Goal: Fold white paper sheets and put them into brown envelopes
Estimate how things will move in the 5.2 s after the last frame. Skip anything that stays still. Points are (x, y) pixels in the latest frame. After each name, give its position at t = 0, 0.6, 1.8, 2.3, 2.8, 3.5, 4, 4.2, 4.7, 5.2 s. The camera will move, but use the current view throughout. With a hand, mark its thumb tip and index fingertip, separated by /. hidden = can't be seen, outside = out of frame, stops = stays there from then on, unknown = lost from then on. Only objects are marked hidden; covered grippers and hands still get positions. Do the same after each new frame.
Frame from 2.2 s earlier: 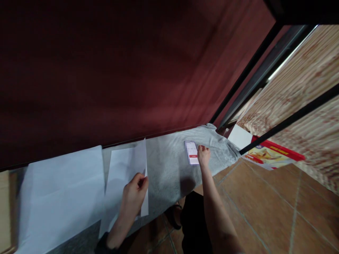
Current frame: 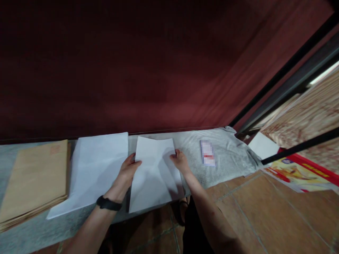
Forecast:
white paper sheet: (155, 171) (156, 150) (160, 175) (160, 171) (158, 161) (159, 156) stops
left hand: (143, 162)/(140, 156) (136, 146)/(132, 145) (137, 196)/(152, 183) (145, 194)/(149, 192) (141, 167)/(137, 172) (141, 159)/(137, 155) (140, 162)/(139, 156) (140, 162)/(141, 157) (151, 162)/(151, 154) (152, 163)/(146, 153)
right hand: (172, 157)/(171, 155) (182, 143)/(183, 142) (182, 185)/(170, 179) (181, 181)/(175, 182) (179, 164)/(180, 170) (178, 158)/(179, 160) (177, 155)/(179, 155) (173, 155)/(174, 151) (158, 164)/(158, 154) (169, 157)/(171, 149)

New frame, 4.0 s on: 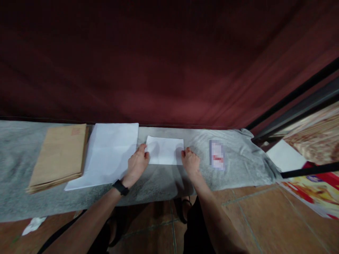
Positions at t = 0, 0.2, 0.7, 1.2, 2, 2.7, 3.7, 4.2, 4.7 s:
white paper sheet: (165, 151) (165, 151) (166, 151) (165, 151) (164, 150) (164, 150) (166, 148) (173, 142) (165, 152)
left hand: (146, 153)/(146, 147) (147, 153)/(148, 148) (157, 154)/(158, 147) (158, 156)/(153, 146) (159, 150)/(159, 140) (162, 155)/(164, 144) (153, 150)/(145, 139) (162, 150)/(160, 143) (152, 152)/(149, 137)
right hand: (184, 152)/(186, 152) (180, 151)/(181, 147) (164, 158)/(164, 148) (176, 153)/(178, 144) (166, 148)/(169, 140) (168, 152)/(169, 143) (157, 168)/(165, 149) (183, 146)/(176, 140) (181, 148)/(181, 141)

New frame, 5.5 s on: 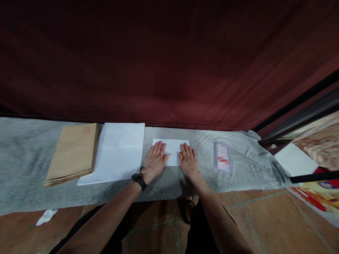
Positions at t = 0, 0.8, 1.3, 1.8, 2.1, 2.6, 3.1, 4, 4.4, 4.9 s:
left hand: (167, 156)/(164, 145) (173, 160)/(175, 150) (171, 158)/(170, 147) (168, 156)/(169, 146) (170, 153)/(172, 145) (165, 150)/(164, 140) (164, 156)/(162, 145) (167, 167)/(162, 154) (163, 167)/(156, 153) (168, 176)/(169, 162)
right hand: (181, 154)/(182, 146) (172, 155)/(172, 146) (180, 155)/(181, 146) (185, 151)/(187, 145) (170, 150)/(171, 144) (177, 150)/(179, 142) (188, 151)/(191, 143) (179, 160)/(182, 150) (185, 159)/(189, 150) (169, 174)/(172, 161)

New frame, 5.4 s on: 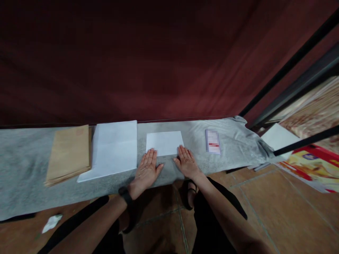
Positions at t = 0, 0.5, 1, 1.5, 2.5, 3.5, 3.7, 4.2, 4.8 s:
left hand: (161, 165)/(155, 152) (167, 156)/(163, 146) (165, 151)/(166, 143) (159, 147)/(156, 139) (163, 142)/(162, 134) (161, 143)/(159, 135) (162, 144)/(161, 135) (166, 150)/(165, 141) (162, 151)/(162, 142)
right hand: (175, 160)/(179, 149) (172, 144)/(171, 140) (166, 150)/(167, 142) (175, 145)/(179, 137) (168, 141)/(170, 134) (181, 141)/(184, 134) (170, 149)/(170, 139) (177, 147)/(179, 138) (181, 145)/(180, 144)

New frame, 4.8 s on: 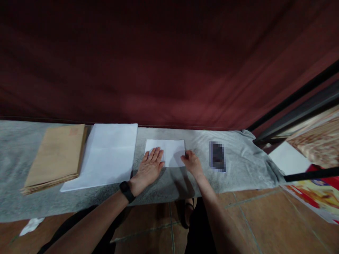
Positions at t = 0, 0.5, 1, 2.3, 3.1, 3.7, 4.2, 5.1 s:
white paper sheet: (165, 153) (167, 145) (156, 139) (164, 155) stops
left hand: (162, 162)/(163, 152) (165, 156)/(169, 145) (152, 147)/(152, 142) (151, 158)/(151, 147) (159, 156)/(156, 145) (163, 155)/(166, 145) (160, 152)/(159, 142) (160, 161)/(161, 149)
right hand: (183, 157)/(182, 156) (183, 145)/(181, 147) (174, 150)/(171, 150) (163, 161)/(164, 151) (173, 155)/(176, 146) (162, 152)/(164, 144) (169, 152)/(172, 143) (171, 155)/(174, 144)

